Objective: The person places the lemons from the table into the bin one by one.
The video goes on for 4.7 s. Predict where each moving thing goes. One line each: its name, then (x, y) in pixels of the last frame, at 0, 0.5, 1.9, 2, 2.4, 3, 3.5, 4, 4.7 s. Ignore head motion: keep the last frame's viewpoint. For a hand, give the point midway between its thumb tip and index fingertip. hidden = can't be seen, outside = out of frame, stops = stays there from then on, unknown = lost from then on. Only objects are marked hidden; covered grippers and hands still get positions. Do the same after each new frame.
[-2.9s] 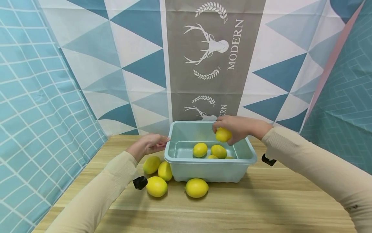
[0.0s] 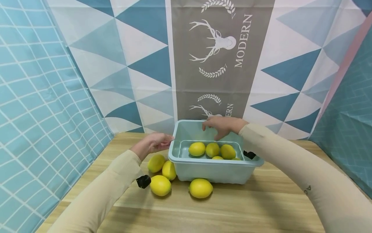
left hand: (171, 140) (171, 140) (171, 139) (171, 139) (171, 139) (170, 139) (169, 138) (166, 134) (178, 143)
right hand: (207, 136) (219, 139) (239, 135) (241, 135) (248, 135) (251, 134) (248, 137) stops

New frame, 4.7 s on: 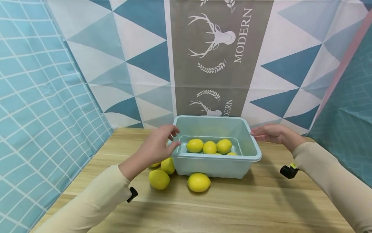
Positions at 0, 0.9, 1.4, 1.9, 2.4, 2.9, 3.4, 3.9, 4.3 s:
left hand: (176, 139) (192, 161) (197, 174) (200, 183) (203, 189) stops

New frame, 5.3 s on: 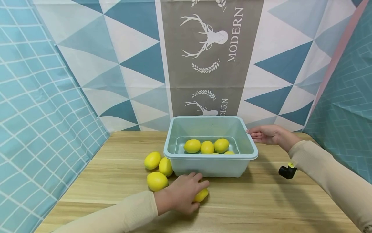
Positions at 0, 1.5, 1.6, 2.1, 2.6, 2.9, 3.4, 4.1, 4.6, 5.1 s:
yellow lemon: (199, 194) (200, 194) (201, 193) (203, 187) (206, 181) (206, 174) (204, 156) (199, 140) (199, 133) (196, 126)
left hand: (201, 197) (201, 199) (201, 197) (204, 191) (205, 185) (206, 177) (204, 158) (199, 145) (197, 137) (196, 129)

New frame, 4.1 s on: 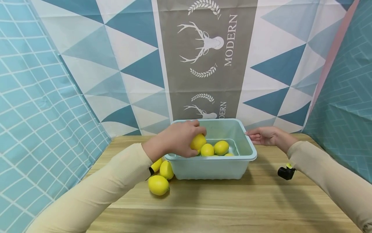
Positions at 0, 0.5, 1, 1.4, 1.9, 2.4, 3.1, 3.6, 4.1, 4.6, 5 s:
yellow lemon: (197, 142) (197, 135) (194, 129) (196, 127) (200, 125) (206, 125) (201, 132) (191, 148) stops
left hand: (197, 146) (196, 139) (194, 131) (195, 130) (200, 127) (205, 128) (206, 129) (202, 132) (195, 140) (187, 151) (183, 157)

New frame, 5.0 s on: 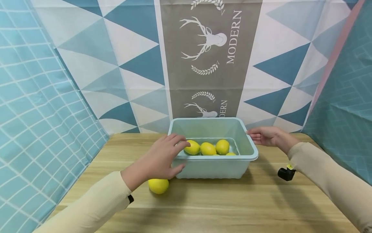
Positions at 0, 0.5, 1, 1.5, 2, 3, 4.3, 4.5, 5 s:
yellow lemon: (158, 184) (158, 184) (158, 184) (158, 184) (158, 184) (160, 184) (165, 197) stops
left hand: (184, 157) (176, 162) (167, 172) (156, 180) (156, 183) (158, 186) (166, 202) stops

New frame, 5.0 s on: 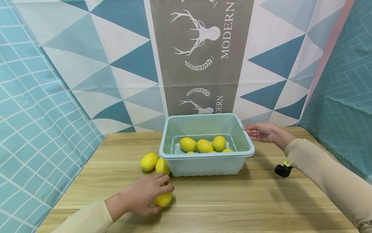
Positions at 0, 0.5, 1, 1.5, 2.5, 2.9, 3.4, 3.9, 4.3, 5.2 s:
yellow lemon: (163, 197) (164, 196) (166, 190) (166, 186) (172, 174) (178, 168) (185, 159) (193, 147) (196, 140) (201, 126)
left hand: (163, 202) (165, 200) (167, 194) (167, 191) (172, 180) (179, 173) (185, 164) (193, 151) (197, 144) (202, 130)

